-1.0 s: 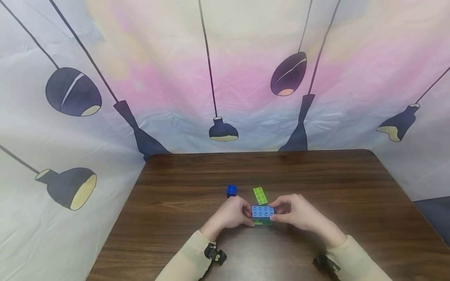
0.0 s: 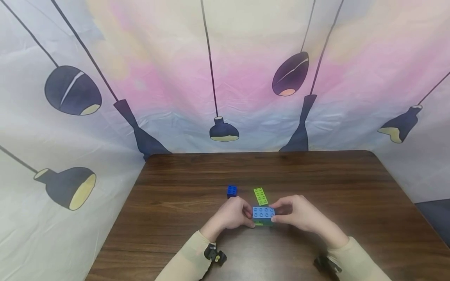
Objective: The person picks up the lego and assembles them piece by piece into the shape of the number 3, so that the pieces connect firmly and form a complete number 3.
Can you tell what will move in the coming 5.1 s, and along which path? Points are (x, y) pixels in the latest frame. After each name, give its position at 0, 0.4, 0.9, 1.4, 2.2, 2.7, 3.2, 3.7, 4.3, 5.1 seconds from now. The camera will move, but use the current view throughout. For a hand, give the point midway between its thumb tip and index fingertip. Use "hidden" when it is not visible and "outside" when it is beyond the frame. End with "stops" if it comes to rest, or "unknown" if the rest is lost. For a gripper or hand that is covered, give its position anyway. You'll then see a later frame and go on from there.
left hand: (248, 224) (248, 224) (248, 224) (248, 224) (248, 224) (248, 224) (244, 209) (231, 187) (228, 191) (227, 191)

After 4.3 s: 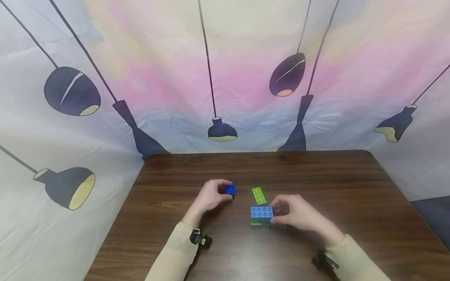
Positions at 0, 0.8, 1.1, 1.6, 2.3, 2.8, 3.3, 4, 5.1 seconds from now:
dark blue square brick: (231, 191) (230, 192) (230, 191) (233, 188) (244, 187) (253, 193) (262, 200) (265, 204) (267, 208)
left hand: (227, 191) (225, 191) (225, 189) (227, 187) (238, 187) (247, 193) (257, 201) (260, 205) (262, 209)

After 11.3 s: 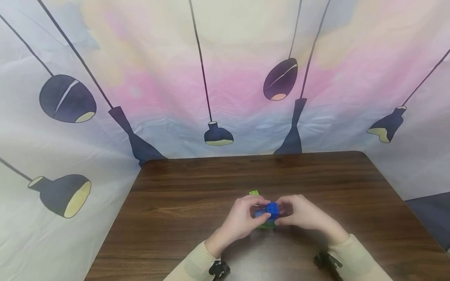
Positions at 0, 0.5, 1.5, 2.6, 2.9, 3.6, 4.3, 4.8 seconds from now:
left hand: (266, 211) (266, 211) (266, 210) (254, 199) (251, 198) stops

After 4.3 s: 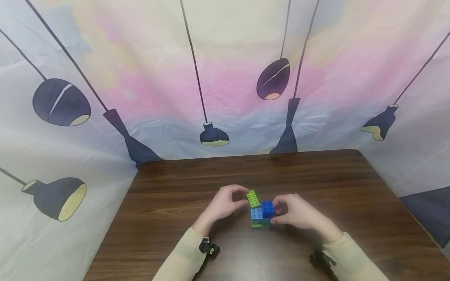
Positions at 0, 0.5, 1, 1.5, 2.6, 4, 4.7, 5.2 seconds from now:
lime green flat brick: (253, 198) (253, 198) (253, 198) (253, 199) (252, 197) (249, 194) (245, 189) (245, 189)

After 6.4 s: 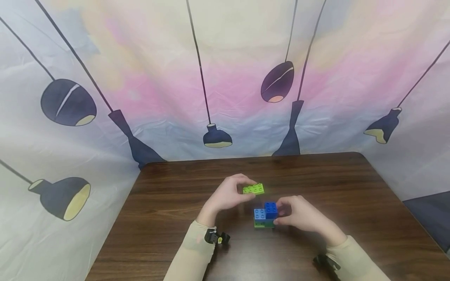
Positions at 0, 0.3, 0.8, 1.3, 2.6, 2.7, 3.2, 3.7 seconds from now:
lime green flat brick: (253, 189) (255, 191) (256, 192) (259, 196) (263, 203) stops
left hand: (251, 191) (252, 192) (254, 194) (257, 198) (261, 205) stops

